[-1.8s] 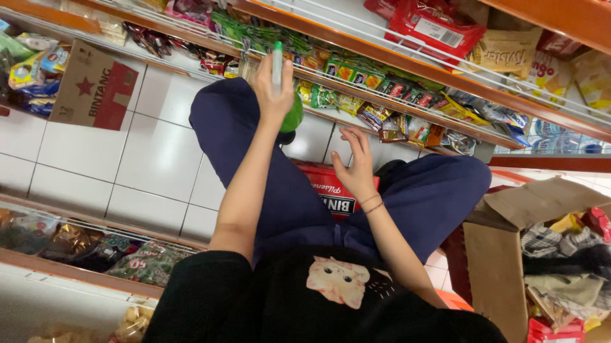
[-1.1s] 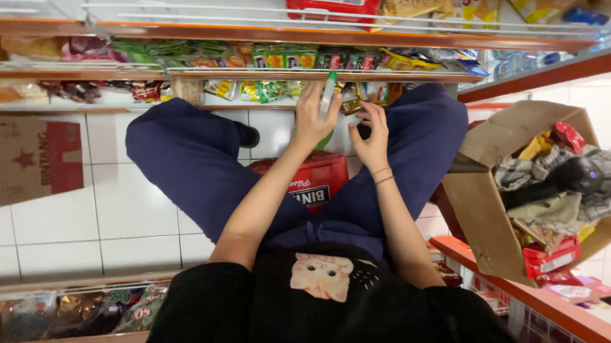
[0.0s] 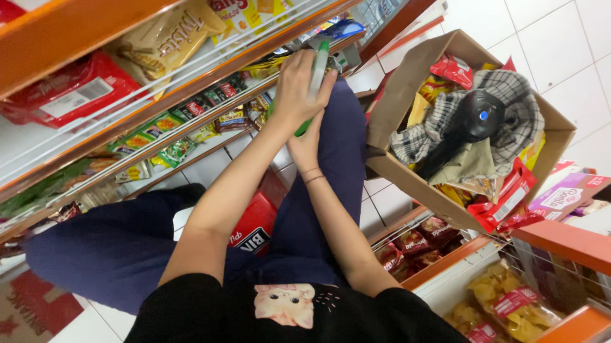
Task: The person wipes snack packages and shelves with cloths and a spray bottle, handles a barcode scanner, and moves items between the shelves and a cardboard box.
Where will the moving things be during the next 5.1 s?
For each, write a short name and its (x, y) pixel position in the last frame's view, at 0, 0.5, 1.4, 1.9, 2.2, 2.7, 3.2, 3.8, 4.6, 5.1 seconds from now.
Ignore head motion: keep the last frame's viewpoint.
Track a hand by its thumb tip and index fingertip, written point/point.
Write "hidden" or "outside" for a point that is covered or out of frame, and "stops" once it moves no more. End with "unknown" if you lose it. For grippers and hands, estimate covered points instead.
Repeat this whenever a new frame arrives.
green spray bottle: (310, 95) (327, 86) (221, 150) (169, 157) (134, 140) (133, 131) (132, 149) stops
olive green cloth: (468, 164) (468, 164) (468, 164) (468, 164) (468, 164) (468, 164) (468, 164) (468, 164) (464, 157) (439, 175)
left hand: (332, 73)/(317, 63) (347, 67)/(338, 54) (248, 175)/(209, 135) (158, 191)/(160, 183) (146, 164)/(146, 154) (152, 120)/(163, 118) (189, 129)/(198, 128) (369, 144)/(375, 138) (438, 138)/(456, 103) (433, 200)/(432, 149)
right hand: (280, 123)/(318, 98) (286, 124)/(326, 102) (237, 155)/(232, 124) (218, 161)/(197, 139) (217, 164)/(198, 142) (219, 168)/(199, 148) (225, 165)/(210, 146) (424, 159)/(446, 149) (480, 166)/(487, 160) (450, 181)/(458, 182)

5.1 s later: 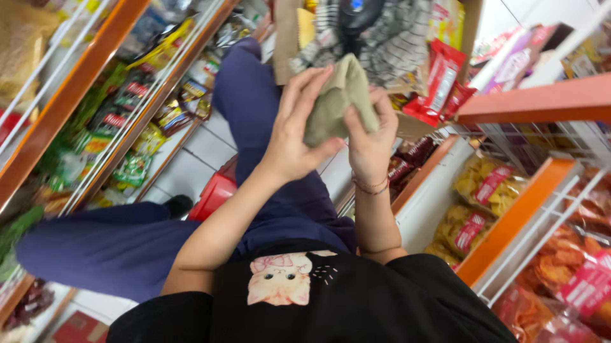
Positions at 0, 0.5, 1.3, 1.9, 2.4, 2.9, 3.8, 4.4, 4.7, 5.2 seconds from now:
olive green cloth: (339, 101) (255, 132) outside outside outside outside outside outside outside outside
left hand: (334, 130)/(315, 74) (202, 129)/(185, 102) outside outside outside outside outside outside outside outside
right hand: (350, 105)/(360, 104) (251, 127)/(263, 126) (25, 205)/(13, 192) outside outside outside outside (15, 210)/outside (0, 214)/outside (1, 216)/outside

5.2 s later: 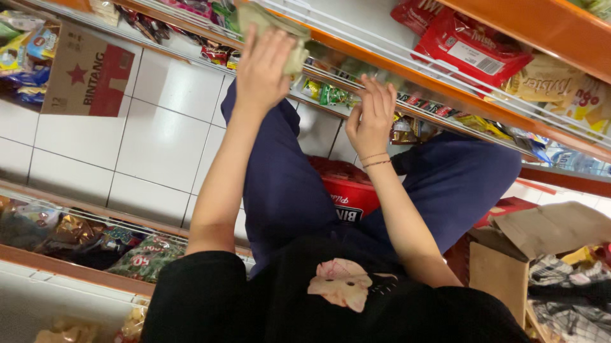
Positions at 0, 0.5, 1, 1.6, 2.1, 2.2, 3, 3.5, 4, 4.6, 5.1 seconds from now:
olive green cloth: (273, 36) (350, 64) (414, 95) (478, 118) (338, 58) (335, 51) (399, 59) (486, 119) (350, 58) (341, 54) (336, 58)
left hand: (289, 70)/(297, 40) (371, 95)/(379, 65) (435, 129)/(447, 97) (477, 139)/(506, 120) (343, 72)/(353, 58) (341, 64)/(347, 50) (414, 93)/(422, 65) (471, 125)/(511, 121) (356, 80)/(374, 61) (353, 75)/(362, 50) (351, 58)/(314, 40)
right hand: (361, 105)/(357, 92) (390, 114)/(390, 96) (461, 161)/(474, 150) (448, 163)/(459, 153) (431, 149)/(439, 138) (441, 143)/(450, 132) (487, 153)/(502, 145) (490, 156)/(505, 147) (466, 146)/(479, 136) (441, 139)/(450, 128) (399, 126)/(404, 114)

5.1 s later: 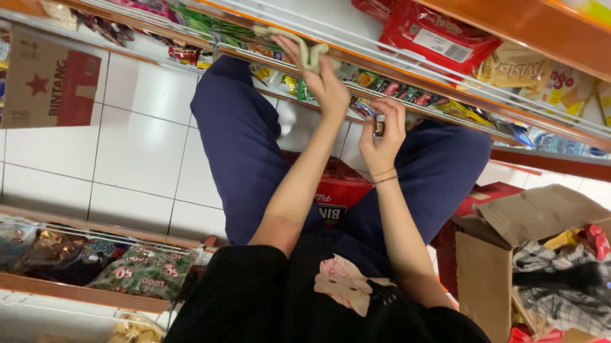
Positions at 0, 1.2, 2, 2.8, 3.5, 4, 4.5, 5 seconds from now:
olive green cloth: (301, 51) (427, 79) (451, 100) (549, 128) (542, 108) outside (581, 123) outside
left hand: (316, 50)/(276, 35) (419, 96)/(452, 84) (434, 111)/(478, 104) (523, 141)/(545, 133) (521, 128)/(576, 119) (591, 149)/outside (554, 138)/(604, 126) outside
right hand: (372, 118)/(374, 105) (411, 139)/(415, 131) (529, 143)/(545, 139) (541, 158)/(554, 155) (550, 173)/(559, 172) (550, 182)/(559, 180) stops

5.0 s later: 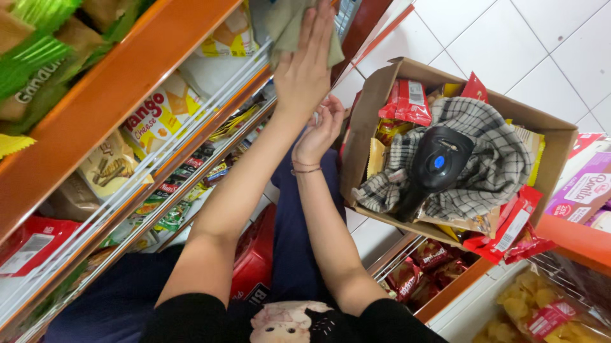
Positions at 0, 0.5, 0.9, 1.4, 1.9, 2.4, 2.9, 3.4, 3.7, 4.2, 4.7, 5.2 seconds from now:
olive green cloth: (302, 30) (266, 84) (193, 142) (208, 104) (174, 196) (142, 193) (180, 177) (231, 130) (262, 102) (299, 75) (323, 55) (251, 105)
left hand: (311, 52)/(323, 10) (267, 109)/(270, 86) (212, 153)/(215, 118) (227, 123)/(230, 91) (187, 224)/(180, 191) (168, 222)/(146, 198) (204, 194)/(182, 166) (249, 149)/(235, 115) (282, 122)/(270, 86) (308, 95)/(310, 57) (332, 68)/(330, 48) (256, 126)/(263, 97)
right hand: (327, 105)/(331, 94) (322, 104)/(326, 93) (310, 104)/(312, 91) (299, 105)/(300, 93) (220, 148)/(201, 132) (235, 155)/(214, 140) (236, 169)/(210, 155) (285, 145)/(283, 128) (295, 145)/(300, 128) (305, 150)/(330, 134) (309, 149)/(331, 131) (300, 146)/(318, 126)

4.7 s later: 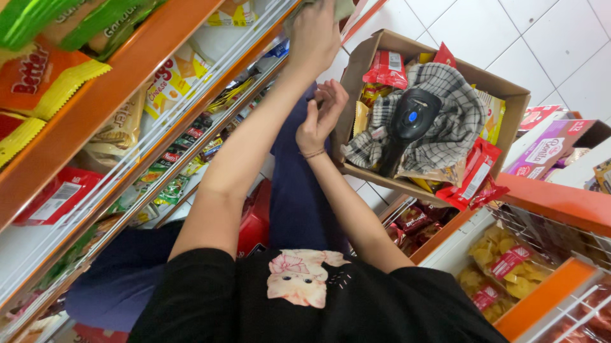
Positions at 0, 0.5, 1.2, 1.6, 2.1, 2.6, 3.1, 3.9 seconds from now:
olive green cloth: (325, 10) (260, 52) (266, 37) (264, 97) (286, 5) (230, 72) (232, 90) (154, 178)
left hand: (333, 22)/(331, 2) (265, 75)/(272, 43) (284, 48)/(286, 15) (281, 103)/(293, 81) (293, 30)/(294, 1) (242, 88)/(242, 62) (240, 105)/(239, 79) (174, 201)/(163, 171)
right hand: (313, 102)/(334, 82) (305, 98)/(322, 76) (304, 98)/(316, 76) (304, 93)/(318, 73) (308, 94)/(321, 72) (302, 92)/(312, 70) (290, 93)/(295, 74) (264, 114)/(263, 96)

